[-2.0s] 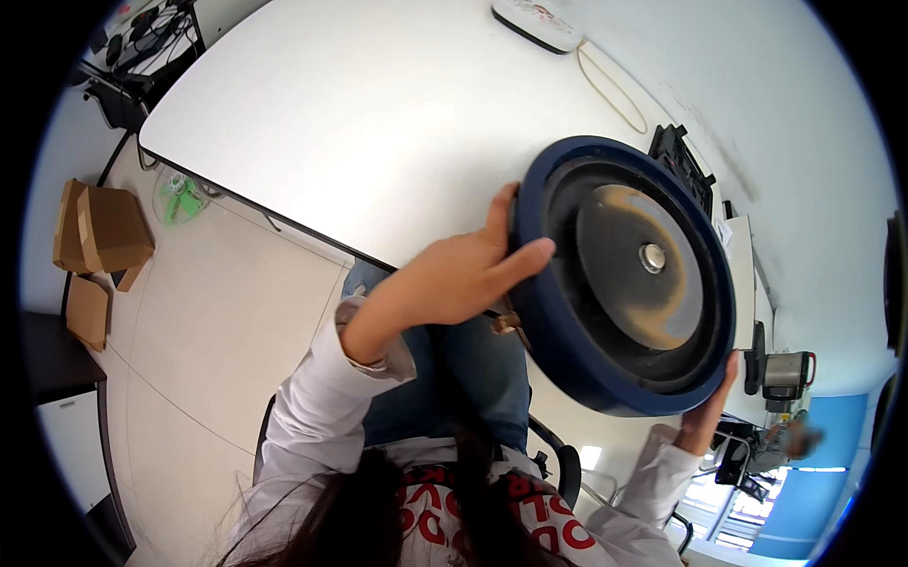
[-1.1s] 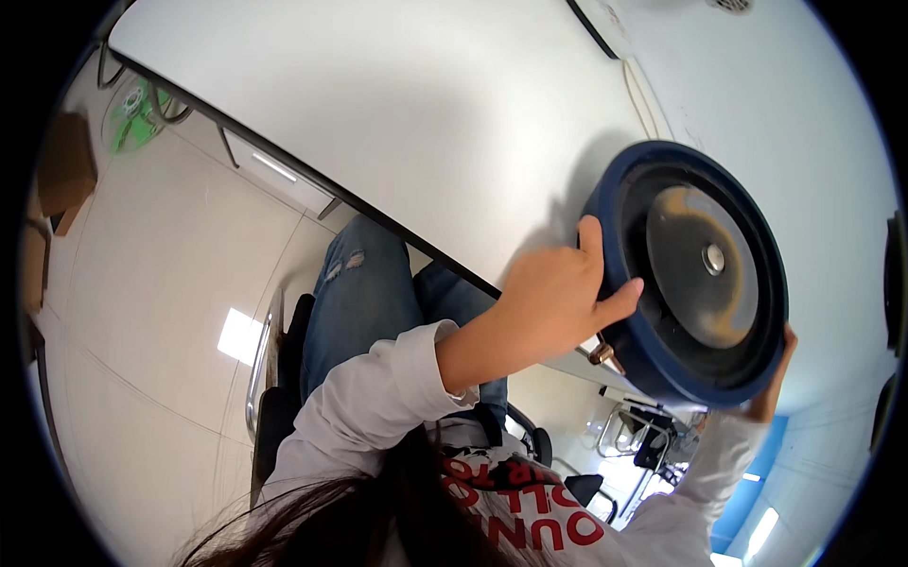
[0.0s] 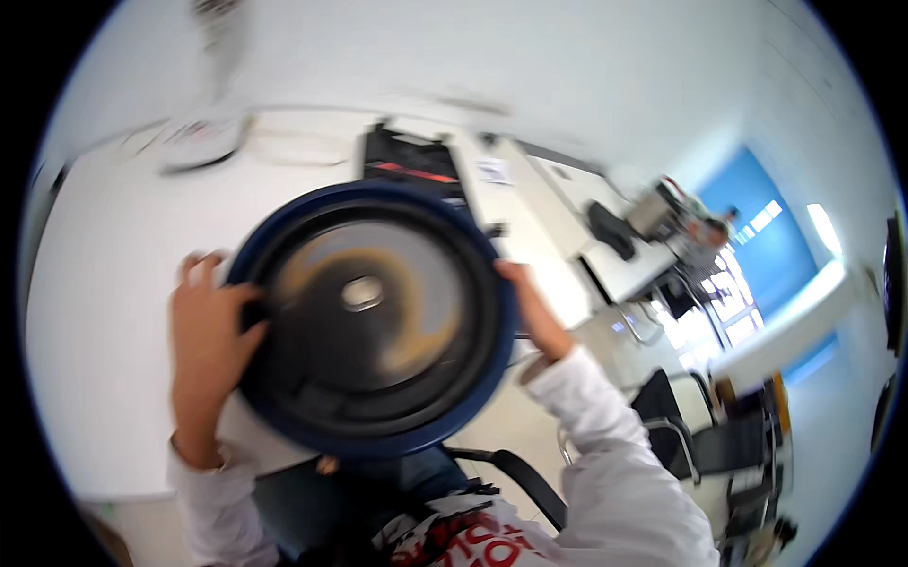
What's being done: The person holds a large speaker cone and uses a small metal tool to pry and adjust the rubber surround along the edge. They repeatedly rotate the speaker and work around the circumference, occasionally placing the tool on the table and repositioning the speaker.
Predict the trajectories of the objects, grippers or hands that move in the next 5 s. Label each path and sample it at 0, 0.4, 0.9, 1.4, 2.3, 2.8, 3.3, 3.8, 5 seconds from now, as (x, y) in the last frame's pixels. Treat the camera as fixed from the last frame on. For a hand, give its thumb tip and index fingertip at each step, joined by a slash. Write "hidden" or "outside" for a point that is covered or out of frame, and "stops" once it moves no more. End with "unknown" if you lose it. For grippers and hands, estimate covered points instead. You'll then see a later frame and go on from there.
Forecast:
round dark blue appliance base (speaker-like): (369, 312) (350, 327) (352, 352) (345, 371) (323, 322) (305, 289) (299, 267) (303, 268) (307, 289)
left hand: (260, 331)/(258, 300) (231, 323)/(231, 309) (237, 322)/(246, 302) (237, 314)/(244, 296) (229, 314)/(232, 274) (215, 304)/(212, 269) (209, 293)/(208, 274) (204, 284)/(201, 257) (193, 286)/(185, 275)
right hand: (513, 258)/(485, 268) (487, 269)/(458, 303) (497, 337)/(462, 356) (492, 373)/(477, 398) (484, 297)/(462, 294) (438, 200)/(450, 195) (430, 139)/(421, 182) (448, 154)/(434, 193) (453, 227)/(451, 192)

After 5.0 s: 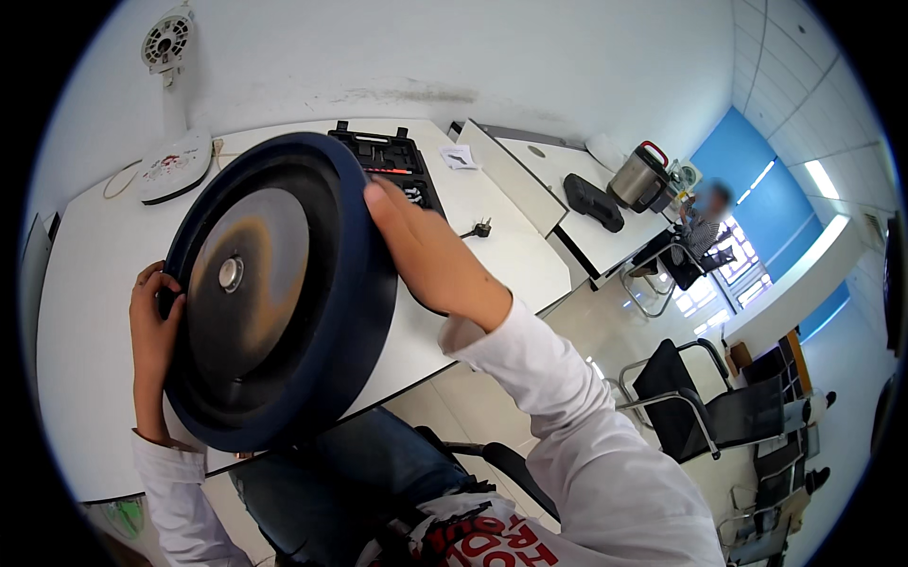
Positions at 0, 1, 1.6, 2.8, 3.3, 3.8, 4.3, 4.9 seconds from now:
round dark blue appliance base (speaker-like): (275, 289) (256, 359) (270, 350) (268, 350) (268, 350) (268, 350) (268, 350) (286, 349)
small metal screwdriver bit: hidden hidden hidden (384, 327) (387, 336) (357, 343) (384, 329) (397, 282)
left hand: (177, 299)/(169, 290) (176, 296)/(170, 280) (181, 332)/(179, 317) (344, 354)/(343, 333) (347, 356)/(348, 339) (339, 349)/(333, 334) (366, 366)/(348, 322) (181, 313)/(162, 282)
right hand: (368, 204)/(383, 176) (381, 371)/(388, 344) (384, 362)/(395, 326) (395, 329)/(407, 312) (390, 344)/(401, 325) (366, 348)/(359, 342) (380, 345)/(359, 360) (402, 275)/(378, 295)

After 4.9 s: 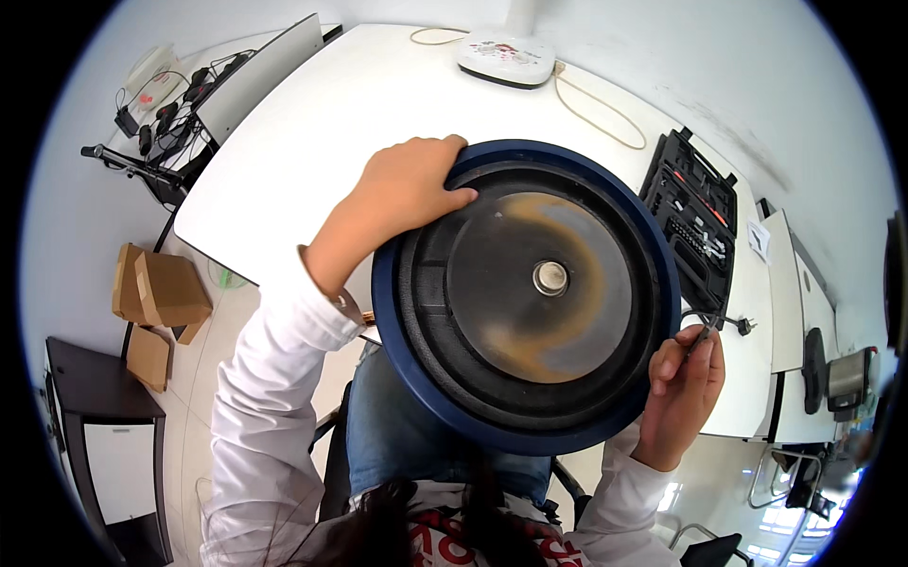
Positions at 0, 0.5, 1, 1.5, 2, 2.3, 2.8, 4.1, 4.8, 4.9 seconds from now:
round dark blue appliance base (speaker-like): (531, 292) (528, 297) (521, 298) (515, 244) (511, 235) (504, 232) (499, 232) (508, 236) (513, 246) (514, 251)
small metal screwdriver bit: (701, 337) (710, 329) (708, 333) (698, 215) (551, 166) (527, 180) (516, 178) (509, 179) (510, 171) (511, 170)
left hand: (465, 189)/(460, 147) (471, 185)/(464, 154) (470, 183)/(475, 146) (455, 237)/(462, 189) (444, 258)/(459, 199) (438, 251)/(458, 197) (436, 250)/(458, 195) (459, 248)/(475, 188) (453, 227)/(466, 138) (453, 221)/(460, 138)
right hand: (711, 337)/(676, 333) (711, 340)/(680, 339) (711, 341)/(678, 343) (699, 216)/(681, 237) (554, 161)/(547, 169) (540, 183)/(528, 174) (534, 180)/(521, 166) (534, 184)/(515, 161) (526, 188)/(511, 160) (525, 185)/(513, 160)

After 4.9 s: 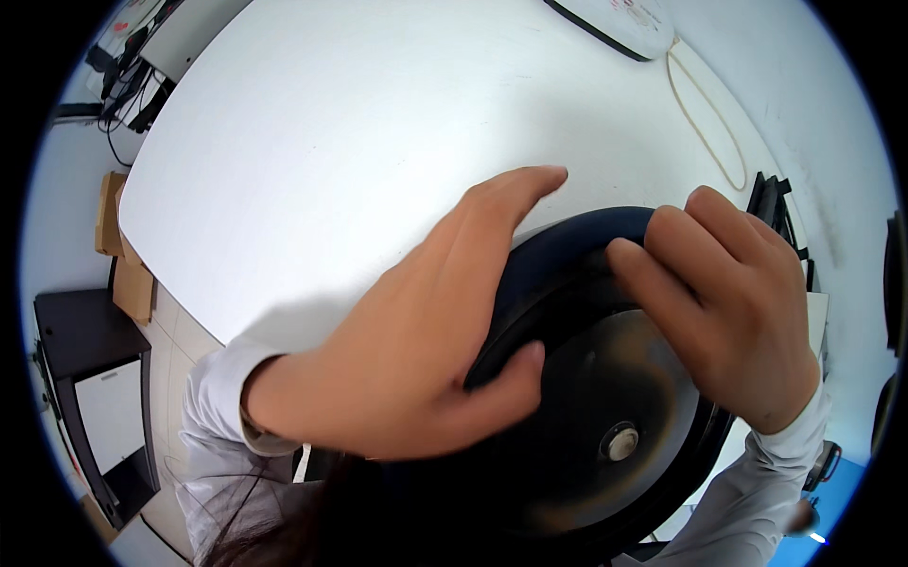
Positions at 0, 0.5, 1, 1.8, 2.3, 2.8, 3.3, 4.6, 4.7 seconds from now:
round dark blue appliance base (speaker-like): (587, 400) (562, 421) (564, 421) (573, 418) (582, 411) (582, 410) (585, 409) (595, 427) (597, 429)
left hand: (515, 359)/(568, 188) (536, 261)/(592, 203) (555, 220)/(585, 193) (567, 214)/(608, 198) (578, 215)/(618, 201) (582, 224)/(626, 210) (579, 223)/(620, 210) (596, 222)/(625, 219) (598, 221)/(627, 219)
right hand: (639, 297)/(641, 255) (640, 259)/(655, 248) (629, 258)/(644, 232) (629, 246)/(656, 232) (671, 257)/(678, 242) (631, 248)/(666, 278) (625, 240)/(655, 274) (643, 264)/(687, 273) (639, 262)/(685, 278)

